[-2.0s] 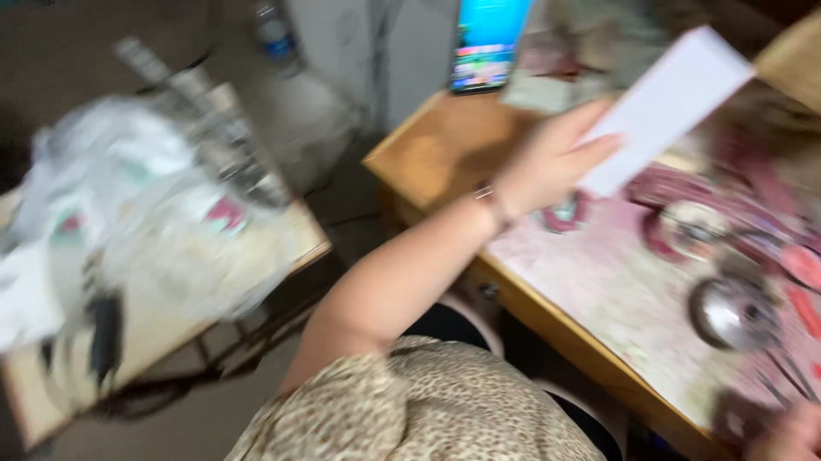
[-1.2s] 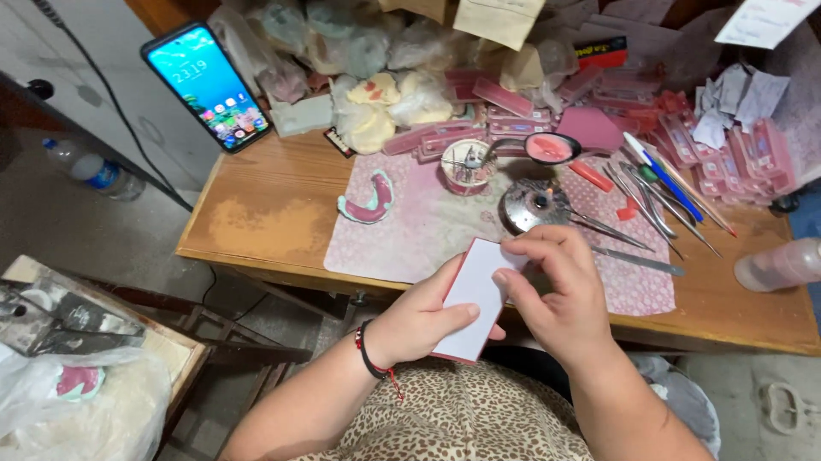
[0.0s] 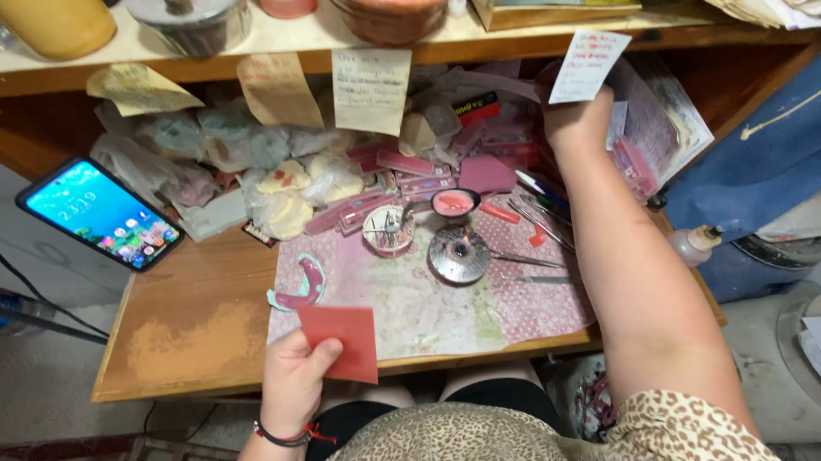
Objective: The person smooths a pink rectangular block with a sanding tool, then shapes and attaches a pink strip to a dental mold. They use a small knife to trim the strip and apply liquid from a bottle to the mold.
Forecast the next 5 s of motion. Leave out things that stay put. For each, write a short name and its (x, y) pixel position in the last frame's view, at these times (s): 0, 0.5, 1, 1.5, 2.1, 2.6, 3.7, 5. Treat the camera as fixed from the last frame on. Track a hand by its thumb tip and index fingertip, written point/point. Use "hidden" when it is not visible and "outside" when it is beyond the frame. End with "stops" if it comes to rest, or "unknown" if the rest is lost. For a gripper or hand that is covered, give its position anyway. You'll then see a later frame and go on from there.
pink wax sheet: (340, 343) (329, 355) (361, 323) (353, 331) (460, 351) (477, 302) (520, 233) (459, 267)
left hand: (338, 342)/(341, 327) (304, 349)/(329, 356) (346, 319)/(344, 343) (334, 310)/(358, 301) (427, 349)/(426, 328) (366, 321)/(363, 301) (384, 341)/(356, 283) (151, 396)/(139, 428)
right hand: (539, 84)/(558, 90) (532, 72)/(554, 66) (516, 82)/(534, 61) (540, 168)/(535, 166) (489, 370)/(482, 351) (494, 315)/(502, 323) (529, 242)/(541, 262) (467, 284)/(483, 293)

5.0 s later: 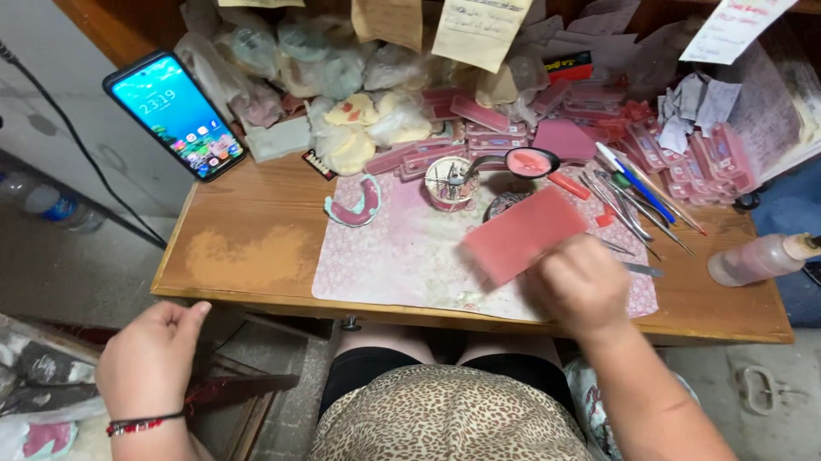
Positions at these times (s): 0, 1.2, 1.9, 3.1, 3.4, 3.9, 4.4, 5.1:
pink wax sheet: (525, 236) (590, 212) (525, 238) (495, 253) (438, 259) (391, 289) (387, 298) (391, 303)
left hand: (203, 305)/(189, 331) (365, 243)/(359, 214) (363, 243)/(357, 212) (359, 243)/(352, 212) (407, 269)/(401, 208) (377, 289)/(385, 261) (381, 291)/(378, 279) (389, 305)/(378, 276)
right hand: (531, 254)/(545, 266) (596, 227)/(606, 248) (531, 255)/(542, 277) (509, 275)/(517, 284) (440, 277)/(466, 254) (405, 276)/(398, 258) (405, 281)/(402, 277) (402, 296)/(406, 285)

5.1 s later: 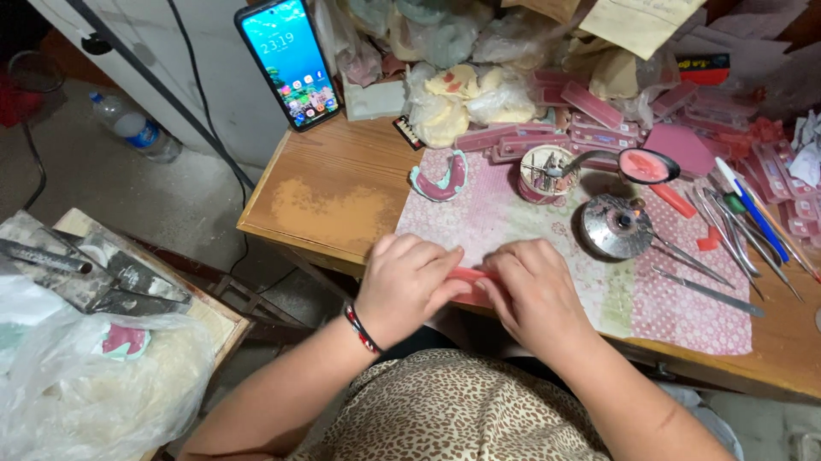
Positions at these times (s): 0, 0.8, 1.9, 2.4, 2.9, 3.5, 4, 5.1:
pink wax sheet: (470, 284) (517, 298) (674, 253) (624, 251) (677, 227) (689, 220) (695, 223) (471, 274)
left hand: (471, 285)/(464, 254) (493, 279)/(487, 279) (519, 275)/(523, 244) (506, 259)/(509, 235) (505, 256)/(508, 234) (505, 256)/(507, 235) (503, 256)/(506, 236) (455, 272)/(462, 249)
right hand: (480, 279)/(486, 269) (548, 289)/(556, 289) (669, 284)/(675, 279) (615, 265)/(632, 283) (665, 240)/(681, 259) (680, 229)/(693, 248) (692, 230)/(704, 253) (487, 264)/(488, 252)

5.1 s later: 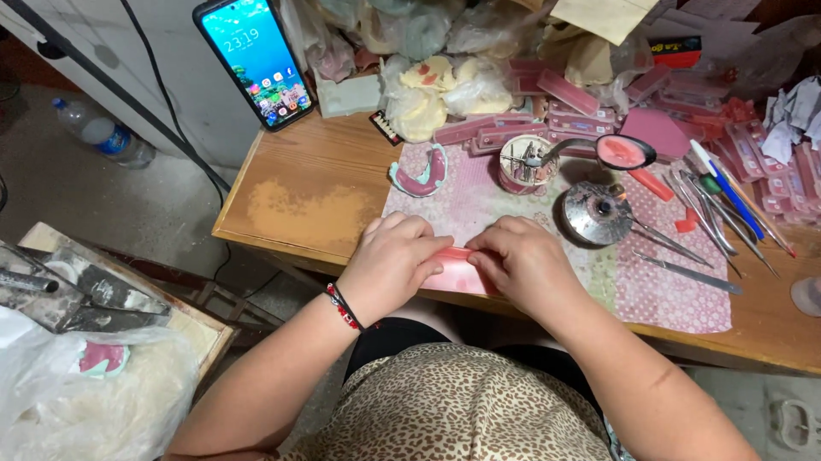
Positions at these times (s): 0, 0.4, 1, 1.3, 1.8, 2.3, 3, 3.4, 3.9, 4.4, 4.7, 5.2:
pink wax sheet: (458, 270) (456, 274) (466, 273) (487, 282) (510, 285) (612, 322) (607, 231) (673, 197) (603, 233) (564, 262) (497, 250) (453, 265)
left hand: (441, 269)/(447, 245) (446, 268)/(447, 257) (449, 272)/(446, 251) (465, 276)/(464, 267) (461, 276)/(464, 256) (518, 308)/(512, 247) (473, 254)/(481, 241) (475, 255)/(483, 241) (472, 254)/(481, 239) (477, 246)/(490, 226) (463, 242)/(478, 226) (441, 259)/(440, 249)
right hand: (473, 259)/(474, 247) (475, 262)/(483, 274) (489, 271)/(485, 257) (527, 283)/(532, 262) (563, 291)/(563, 266) (605, 343)/(626, 307) (606, 254)/(613, 250) (672, 199)/(683, 225) (599, 258)/(608, 255) (573, 278)/(574, 274) (505, 272)/(533, 215) (474, 258)/(474, 247)

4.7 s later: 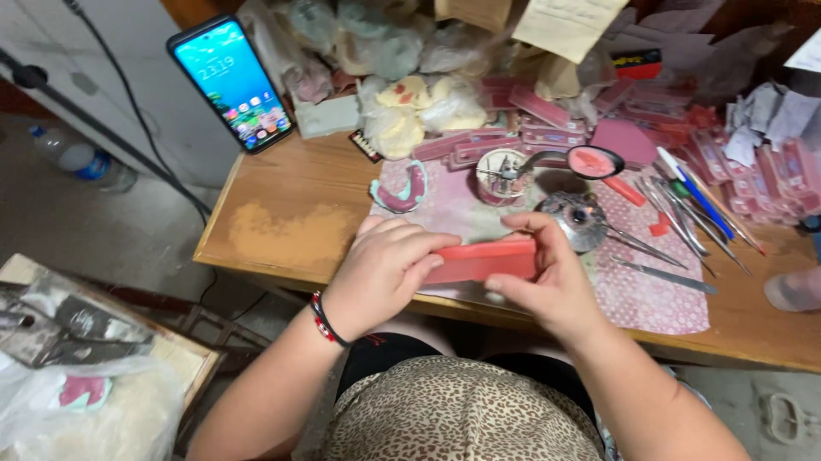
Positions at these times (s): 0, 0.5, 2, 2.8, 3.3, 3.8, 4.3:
pink wax sheet: (477, 261) (437, 277) (447, 288) (473, 297) (483, 295) (492, 298) (502, 313)
left hand: (442, 255)/(457, 239) (425, 272)/(423, 262) (427, 286)/(421, 277) (442, 301)/(440, 281) (436, 303)/(434, 268) (438, 311)/(438, 280) (435, 321)/(444, 301)
right hand: (486, 282)/(511, 224) (457, 269)/(456, 259) (479, 282)/(476, 278) (512, 308)/(517, 286) (535, 303)/(537, 279) (545, 302)/(549, 278) (556, 311)/(556, 287)

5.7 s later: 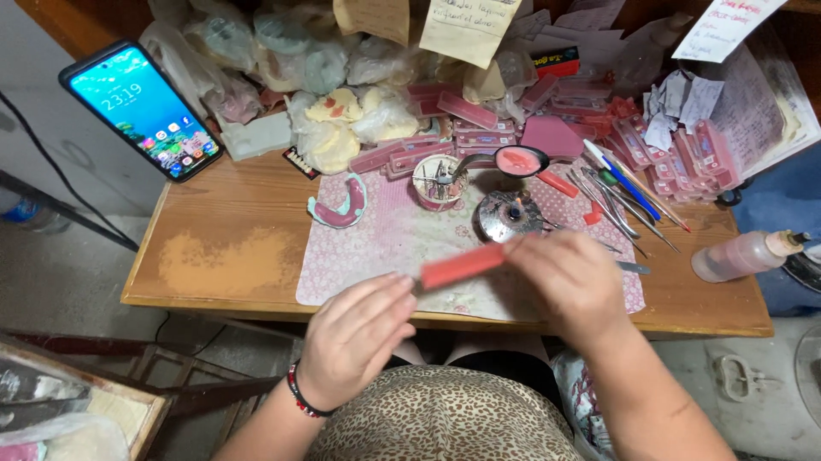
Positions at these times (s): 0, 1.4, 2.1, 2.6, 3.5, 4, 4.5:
pink wax sheet: (472, 262) (515, 217) (533, 210) (555, 200) (548, 208) (366, 279) (375, 275)
left hand: (412, 324)/(413, 300) (380, 306)/(391, 296) (380, 307)/(391, 295) (379, 307)/(391, 297) (368, 306)/(374, 302) (336, 273)/(337, 257) (363, 282)/(357, 276)
right hand: (508, 263)/(511, 249) (541, 221)/(538, 214) (555, 211)/(556, 208) (575, 199)/(580, 199) (579, 209)/(581, 209) (400, 270)/(388, 270) (393, 274)/(392, 262)

